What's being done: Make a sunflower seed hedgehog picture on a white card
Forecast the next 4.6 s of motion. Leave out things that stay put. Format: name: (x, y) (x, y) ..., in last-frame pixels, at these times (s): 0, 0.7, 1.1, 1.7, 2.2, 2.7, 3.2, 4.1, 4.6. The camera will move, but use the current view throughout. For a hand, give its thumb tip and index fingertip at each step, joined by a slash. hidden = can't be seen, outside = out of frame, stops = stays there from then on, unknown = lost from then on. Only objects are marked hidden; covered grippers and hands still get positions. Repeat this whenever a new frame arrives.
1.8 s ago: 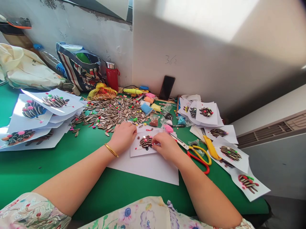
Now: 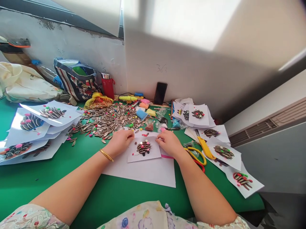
white card with seed hedgehog: (144, 147) (150, 139) (150, 135) (149, 140) (153, 134) (155, 131) (162, 119) (220, 134) (211, 138)
left hand: (132, 137)/(132, 140) (133, 129)/(134, 129) (136, 133)/(138, 130) (137, 136)/(139, 136) (130, 126)/(131, 128) (136, 131)/(135, 131) (136, 130)/(136, 131) (138, 133)/(138, 134) (138, 134)/(138, 134)
right hand: (157, 139)/(157, 140) (161, 133)/(159, 134) (162, 131)/(159, 133) (160, 133)/(157, 135) (164, 130)/(160, 131) (166, 128)/(163, 128) (171, 124)/(173, 125) (218, 144)/(221, 147) (209, 144)/(208, 138)

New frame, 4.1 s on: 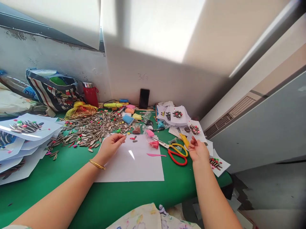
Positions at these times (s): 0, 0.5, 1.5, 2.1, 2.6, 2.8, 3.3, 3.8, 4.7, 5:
white card with seed hedgehog: (194, 130) (190, 134) stops
left hand: (126, 138)/(126, 139) (126, 138)/(126, 139) (130, 145)/(129, 144) (133, 144)/(132, 152) (135, 146)/(134, 150) (134, 146)/(133, 151) (127, 147)/(127, 147) (126, 147)/(128, 147) (130, 162)/(134, 144) (132, 157)/(131, 145)
right hand: (195, 138)/(197, 140) (189, 139)/(187, 134) (141, 136)/(137, 136) (133, 149)/(131, 145) (133, 149)/(132, 148) (134, 148)/(132, 147) (150, 135)/(151, 129) (152, 134)/(151, 131) (152, 146)/(154, 143) (147, 145)/(151, 147)

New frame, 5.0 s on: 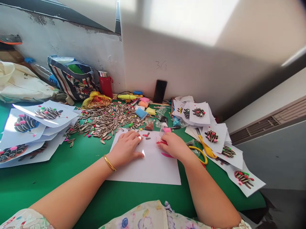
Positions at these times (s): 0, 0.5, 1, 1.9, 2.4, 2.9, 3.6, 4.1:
left hand: (142, 154)/(143, 141) (139, 143)/(139, 143) (138, 144)/(139, 145) (139, 143)/(140, 139) (150, 184)/(152, 172) (139, 161)/(141, 163) (129, 146)/(132, 146) (124, 139)/(126, 140)
right hand: (160, 144)/(164, 146) (162, 141)/(165, 145) (165, 138)/(167, 142) (161, 151)/(161, 151) (160, 170)/(158, 165) (164, 154)/(161, 146) (150, 183)/(147, 177) (155, 176)/(153, 180)

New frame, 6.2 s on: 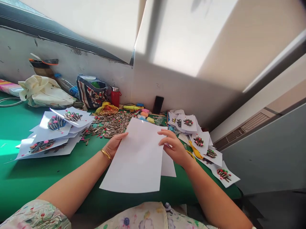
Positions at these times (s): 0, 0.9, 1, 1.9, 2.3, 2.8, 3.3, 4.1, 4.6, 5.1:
blank white paper sheet: (138, 156) (140, 128) (141, 128) (150, 139) (149, 148) (151, 153) stops
right hand: (164, 144)/(159, 146) (156, 134)/(153, 136) (157, 133)/(155, 135) (169, 130)/(166, 124) (163, 144)/(160, 140) (157, 142)/(157, 145) (157, 142)/(158, 146) (158, 142)/(158, 146) (157, 144)/(158, 148) (158, 144)/(159, 147)

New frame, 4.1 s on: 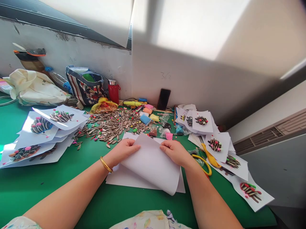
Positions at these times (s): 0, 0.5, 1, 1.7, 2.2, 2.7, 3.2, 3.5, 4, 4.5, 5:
blank white paper sheet: (153, 162) (153, 165) (152, 164) (149, 145) (152, 143) (151, 144) (148, 148) (146, 152) (148, 144) (152, 136) (156, 133)
left hand: (143, 146)/(140, 150) (142, 148)/(139, 152) (135, 135)/(139, 145) (141, 144)/(142, 138) (138, 140)/(137, 140) (135, 135)/(135, 138) (131, 132)/(133, 133) (129, 130)/(126, 134) (131, 131)/(135, 133) (140, 140)/(140, 145) (142, 143)/(140, 148)
right hand: (162, 147)/(162, 152) (162, 151)/(162, 155) (162, 151)/(163, 154) (161, 140)/(160, 142) (163, 138)/(162, 140) (162, 140)/(162, 142) (159, 143)/(162, 146) (158, 145)/(159, 148) (160, 141)/(163, 144) (164, 137)/(164, 142) (168, 135)/(168, 138)

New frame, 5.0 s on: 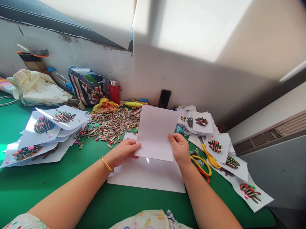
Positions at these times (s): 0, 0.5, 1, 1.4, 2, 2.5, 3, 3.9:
blank white paper sheet: (156, 133) (153, 134) (149, 154) (142, 177) (153, 159) (153, 165) (156, 180) (143, 156)
left hand: (143, 143)/(141, 148) (138, 137)/(138, 137) (140, 139)/(140, 142) (146, 156)/(142, 164) (129, 151)/(133, 141) (128, 154)/(131, 161) (137, 157)/(139, 164) (122, 132)/(124, 135)
right hand: (169, 135)/(168, 139) (166, 137)/(166, 141) (178, 138)/(181, 126) (158, 153)/(155, 160) (178, 155)/(171, 158) (188, 157)/(182, 160) (170, 161)/(166, 167) (169, 167)/(166, 150)

